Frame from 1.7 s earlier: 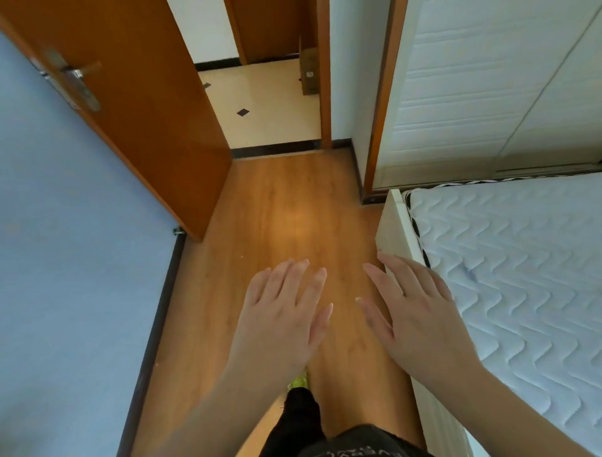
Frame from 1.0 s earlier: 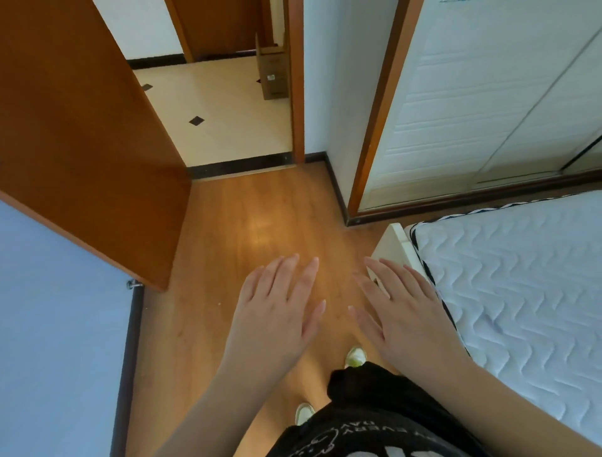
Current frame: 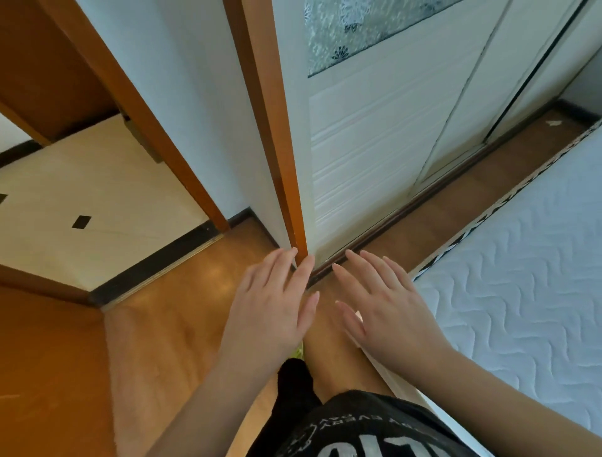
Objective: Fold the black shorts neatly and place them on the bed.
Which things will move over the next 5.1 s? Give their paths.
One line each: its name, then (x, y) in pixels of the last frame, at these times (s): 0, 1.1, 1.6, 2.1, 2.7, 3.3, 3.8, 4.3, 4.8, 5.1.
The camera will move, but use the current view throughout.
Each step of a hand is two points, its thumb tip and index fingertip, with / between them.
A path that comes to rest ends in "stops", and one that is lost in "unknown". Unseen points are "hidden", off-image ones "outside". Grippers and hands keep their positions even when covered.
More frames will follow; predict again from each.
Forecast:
left hand: (314, 295)/(304, 266) (454, 113)/(457, 107) (583, 74)/(589, 67) outside outside outside outside outside outside outside
right hand: (338, 303)/(341, 276) (466, 134)/(484, 123) outside outside outside outside outside outside outside outside

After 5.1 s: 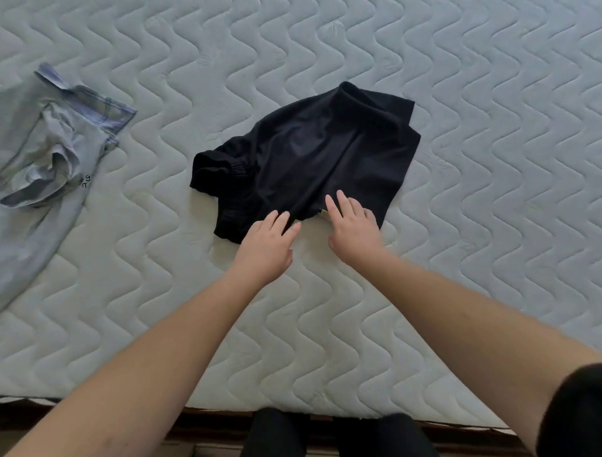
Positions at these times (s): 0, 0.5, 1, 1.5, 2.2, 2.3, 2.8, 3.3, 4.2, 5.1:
black shorts: (308, 157) (308, 157) (316, 218) (330, 275) (381, 358) (380, 366) (390, 423) (332, 399) (520, 393) (399, 335)
left hand: (289, 247)/(297, 218) (295, 220)/(297, 188) (297, 265)/(305, 257) (340, 364)/(332, 340) (416, 346)/(422, 347) (432, 363)/(434, 359) unknown
right hand: (337, 232)/(331, 196) (355, 213)/(344, 197) (371, 268)/(365, 267) (387, 305)/(376, 301) (400, 449)/(409, 426) outside/(424, 450) outside unknown

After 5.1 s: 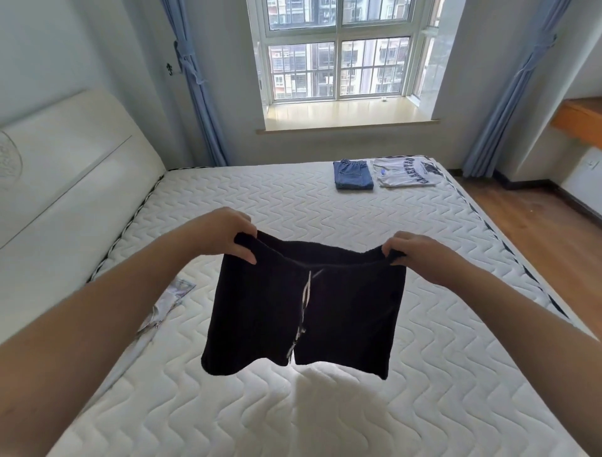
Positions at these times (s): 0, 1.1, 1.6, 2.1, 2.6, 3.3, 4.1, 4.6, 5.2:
black shorts: (306, 306) (322, 276) (329, 264) (323, 252) (319, 239) (330, 274) (347, 286) (358, 268) (369, 280)
left hand: (257, 261)/(249, 247) (246, 218)/(240, 214) (251, 182)/(259, 185) (307, 182)/(306, 182) (350, 205)/(325, 154) (313, 212)/(307, 176) (336, 242)/(338, 224) (348, 230)/(355, 212) (375, 228)/(377, 211)
right hand: (392, 262)/(385, 258) (408, 217)/(403, 217) (396, 192)/(386, 194) (349, 187)/(335, 179) (371, 170)/(321, 177) (357, 210)/(355, 196) (354, 237)/(351, 222) (389, 308)/(380, 322) (418, 304)/(389, 331)

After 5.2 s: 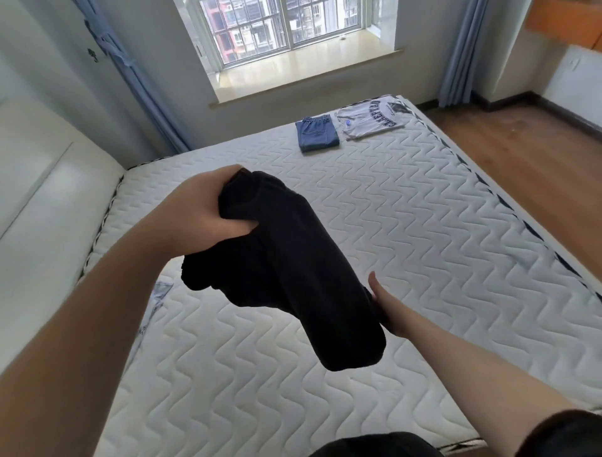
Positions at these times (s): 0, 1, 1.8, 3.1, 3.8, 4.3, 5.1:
black shorts: (296, 264) (359, 297) (324, 392) (272, 371) (286, 367) stops
left hand: (256, 220)/(260, 198) (266, 321)/(266, 300) (259, 424)/(259, 421) (252, 368)/(256, 361) (300, 326)/(304, 321) (305, 314)/(303, 318) (303, 309)/(300, 313)
right hand: (367, 270)/(344, 302) (452, 247)/(435, 256) (369, 332)/(365, 341) (326, 335)/(329, 327) (355, 333)/(353, 334) (331, 329)/(330, 326) (321, 328)/(329, 332)

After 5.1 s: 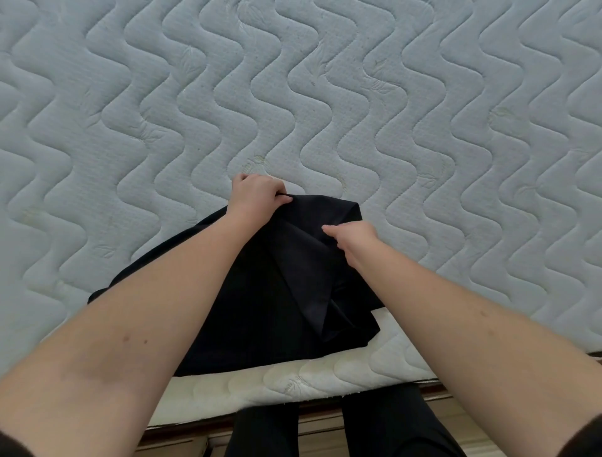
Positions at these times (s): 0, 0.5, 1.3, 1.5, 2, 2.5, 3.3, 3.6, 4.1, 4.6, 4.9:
black shorts: (256, 287) (257, 284) (259, 283) (258, 282) (257, 280) (254, 280) (243, 294) (237, 307) (231, 312) stops
left hand: (290, 192)/(282, 196) (260, 181)/(261, 178) (281, 182)/(277, 186) (276, 208)/(264, 189) (250, 184)/(257, 178) (248, 193)/(241, 186) (254, 233)/(251, 221) (274, 291)/(276, 273) (262, 301)/(264, 287) (271, 293)/(257, 263) (273, 291)/(259, 261)
right hand: (322, 226)/(331, 229) (346, 183)/(348, 180) (342, 189)/(350, 188) (347, 185)/(355, 190) (354, 192)/(356, 177) (350, 188)/(355, 177) (342, 210)/(323, 200) (365, 260)/(334, 240) (350, 296)/(340, 267) (292, 277)/(294, 243) (348, 262)/(377, 236)

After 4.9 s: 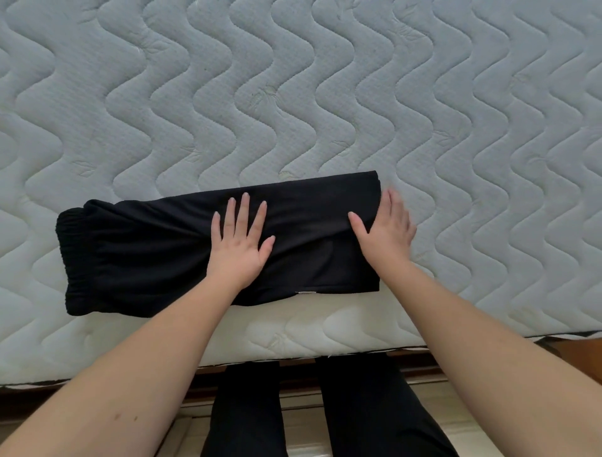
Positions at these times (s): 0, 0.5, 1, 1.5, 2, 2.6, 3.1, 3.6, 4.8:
black shorts: (222, 245) (229, 246) (313, 230) (310, 237) (247, 238) (220, 237) (209, 246) (223, 255) (277, 185)
left hand: (269, 237)/(257, 202) (277, 254)/(274, 221) (343, 245)/(344, 212) (332, 232)/(335, 208) (183, 187)/(193, 185) (123, 184)/(154, 179) (148, 187)/(156, 186) (166, 239)/(159, 222) (216, 196)/(191, 196)
right hand: (353, 213)/(384, 191) (360, 212)/(373, 215) (445, 209)/(442, 202) (426, 207)/(419, 176) (287, 208)/(264, 166) (175, 225)/(154, 188) (205, 203)/(205, 175) (265, 198)/(271, 189) (304, 233)/(308, 251)

